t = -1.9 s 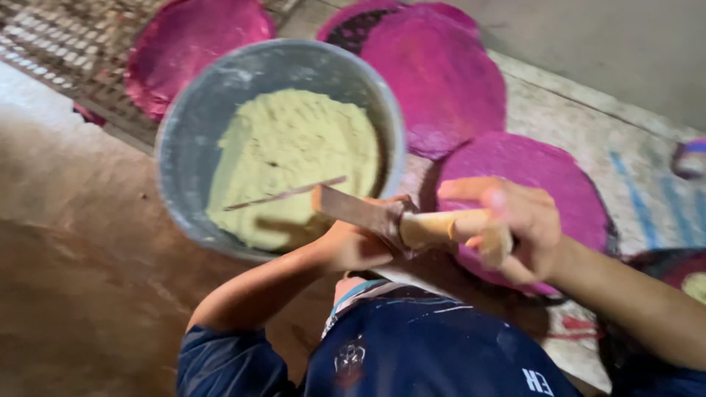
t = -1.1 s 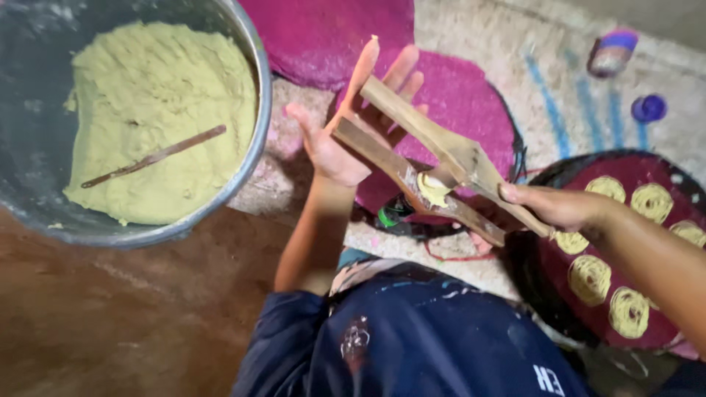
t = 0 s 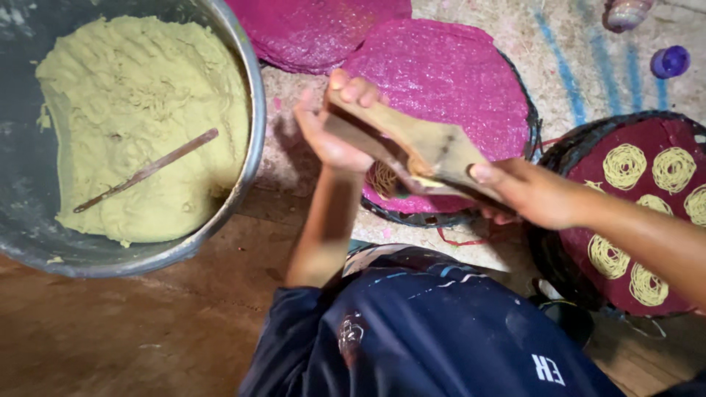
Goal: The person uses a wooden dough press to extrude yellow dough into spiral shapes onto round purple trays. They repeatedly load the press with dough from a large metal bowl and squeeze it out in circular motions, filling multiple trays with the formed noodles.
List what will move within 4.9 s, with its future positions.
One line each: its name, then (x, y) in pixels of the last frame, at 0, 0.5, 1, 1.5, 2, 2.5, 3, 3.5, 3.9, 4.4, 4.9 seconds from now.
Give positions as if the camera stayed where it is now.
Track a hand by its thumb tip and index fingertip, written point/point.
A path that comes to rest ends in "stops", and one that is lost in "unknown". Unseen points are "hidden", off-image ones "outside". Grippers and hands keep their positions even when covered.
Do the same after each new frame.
wooden dough press: (425, 154) (434, 147) (446, 150) (479, 119) (541, 122) (421, 153) (416, 139) (417, 137) (436, 120) (428, 122) (455, 105)
yellow noodle spiral: (383, 179) (383, 179) (383, 179) (397, 193) hidden hidden hidden hidden hidden hidden hidden
left hand: (303, 91)/(334, 88) (313, 76)/(348, 78) (362, 118)/(410, 133) (401, 201)/(397, 159) (219, 131)/(231, 113) (308, 100)/(339, 112) (306, 87)/(334, 102) (299, 79)/(334, 92) (322, 64)/(353, 74) (387, 137)/(403, 132) (359, 178)/(355, 149)
right hand: (473, 164)/(481, 200) (485, 159)/(492, 196) (506, 170)/(494, 189) (537, 162)/(495, 171) (588, 169)/(517, 170) (472, 158)/(470, 189) (460, 152)/(460, 161) (471, 145)/(477, 173) (488, 130)/(492, 152) (474, 136)/(485, 157) (506, 124)/(491, 156)

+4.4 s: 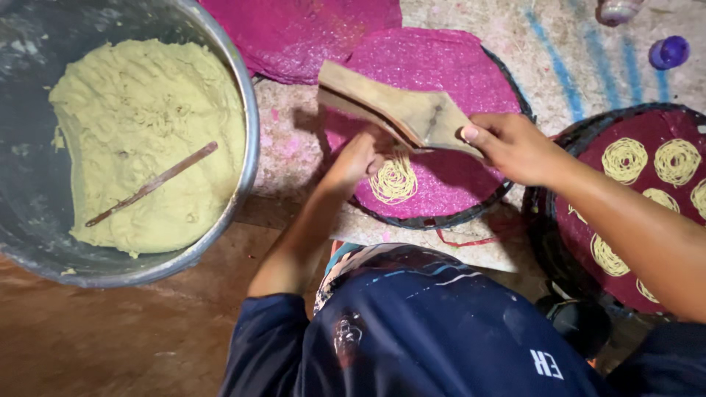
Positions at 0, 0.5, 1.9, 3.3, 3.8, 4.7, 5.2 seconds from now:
wooden dough press: (417, 118) (443, 100) (387, 101) (446, 100) (437, 300) (353, 230) (94, 216)
small yellow noodle spiral: hidden hidden (389, 161) (389, 161) (389, 161) (372, 180) (364, 188)
left hand: (379, 135)/(395, 129) (353, 177)/(347, 148) (276, 57)/(314, 72) (369, 123)/(377, 105) (487, 251)/(509, 208) (324, 274)/(350, 267) (140, 254)/(160, 263)
right hand: (463, 129)/(476, 150) (494, 115)/(482, 149) (434, 108)/(446, 128) (488, 124)/(487, 149) (527, 336)/(550, 282) (454, 174)/(454, 157) (372, 195)/(372, 183)

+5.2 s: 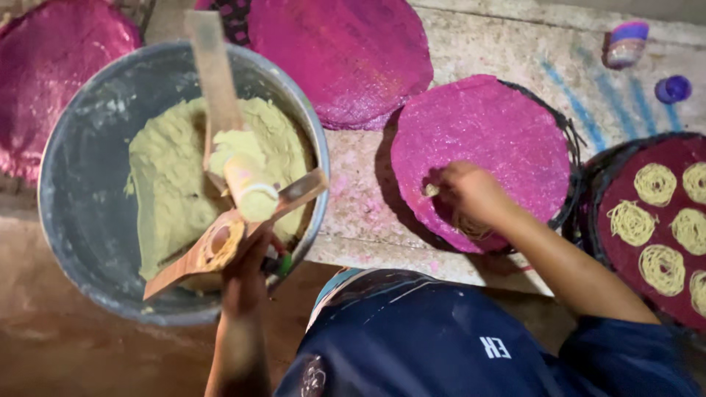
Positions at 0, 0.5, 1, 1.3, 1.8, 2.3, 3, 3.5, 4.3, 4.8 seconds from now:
wooden dough press: (234, 204) (155, 215) (136, 235) (64, 255) (62, 256) (44, 241) (167, 207) (81, 194) (151, 187) (127, 220)
thin wooden stick: (249, 202) (249, 202) (225, 225) (210, 239) (169, 166) (219, 242) (198, 199) (197, 199) (231, 155) (203, 174)
small yellow noodle spiral: (431, 190) (425, 167) (160, 248) hidden hidden hidden hidden hidden hidden hidden
left hand: (264, 236)/(276, 246) (195, 228)/(156, 210) (177, 239)/(111, 219) (111, 254)/(37, 244) (109, 250)/(47, 247) (102, 242)/(40, 239) (202, 221)/(160, 188) (125, 205)/(73, 184) (150, 203)/(101, 179) (170, 231)/(131, 197)
right hand: (441, 192)/(440, 182) (426, 171)/(421, 158) (179, 235)/(165, 230) (228, 231)/(222, 213) (201, 177)/(207, 176) (235, 235)/(219, 241) (217, 197)/(205, 195) (206, 206)/(154, 189) (221, 167)/(212, 167) (243, 165)/(215, 158)

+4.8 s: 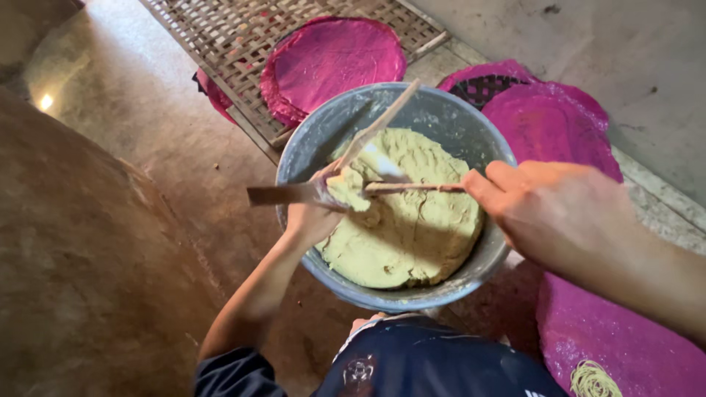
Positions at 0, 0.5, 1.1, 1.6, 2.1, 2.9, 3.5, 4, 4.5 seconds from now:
wooden dough press: (342, 176) (343, 188) (328, 148) (345, 134) (388, 159) (670, 388) outside (670, 293) (676, 289)
thin wooden stick: (430, 187) (425, 197) (389, 161) (403, 181) (413, 215) stops
left hand: (362, 205)/(355, 163) (353, 212)/(353, 168) (347, 173)/(326, 137) (356, 165)/(348, 136) (376, 202)/(393, 179) outside (665, 251)/outside (600, 207)/(619, 212) (602, 198)/(623, 206)
right hand: (491, 209)/(472, 189) (469, 211)/(464, 206) (426, 195)/(411, 163) (407, 190)/(397, 164) (450, 179)/(453, 123) outside outside outside/(678, 368) outside/(693, 374)

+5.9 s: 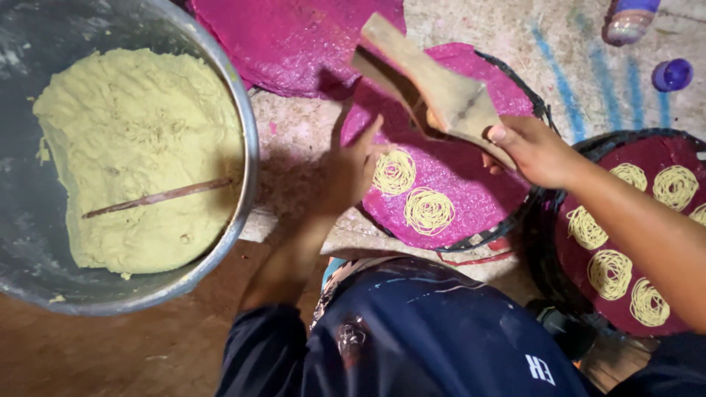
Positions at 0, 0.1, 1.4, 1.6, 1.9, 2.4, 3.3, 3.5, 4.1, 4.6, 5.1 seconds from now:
wooden dough press: (447, 99) (461, 94) (407, 98) (421, 80) (418, 92) (416, 85) (462, 91) (454, 72) (461, 71) (462, 71) (472, 57)
left hand: (380, 143)/(374, 126) (376, 169)/(361, 144) (279, 25)/(323, 40) (289, 8)/(331, 18) (290, 16)/(332, 30) (334, 36)/(378, 42) (347, 2)/outside outside/(388, 16) outside/(394, 11) outside/(396, 13) outside
right hand: (491, 127)/(486, 153) (506, 124)/(491, 151) (456, 106)/(459, 142) (463, 89)/(466, 123) (463, 98)/(467, 138) (465, 97)/(461, 114) (506, 98)/(494, 140) (500, 87)/(494, 105) (507, 82)/(507, 119) (509, 77)/(513, 116) (522, 71)/(519, 89)

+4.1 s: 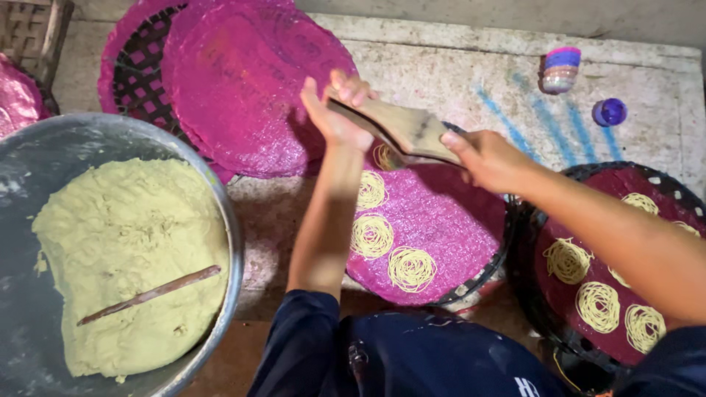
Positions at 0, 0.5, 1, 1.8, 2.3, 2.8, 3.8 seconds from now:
wooden dough press: (406, 130) (408, 129) (415, 116) (426, 97) (473, 121) (540, 166) (579, 219)
left hand: (307, 78)/(337, 90) (313, 80)/(340, 90) (321, 76)/(370, 58) (377, 129)/(377, 116) (359, 166)/(366, 148) (378, 147)/(376, 144) (366, 156)/(370, 145)
right hand: (447, 135)/(459, 164) (449, 130)/(464, 161) (460, 123)/(464, 137) (460, 113)/(465, 133) (510, 158)/(486, 175) (568, 218)/(522, 211) (597, 277)/(546, 259)

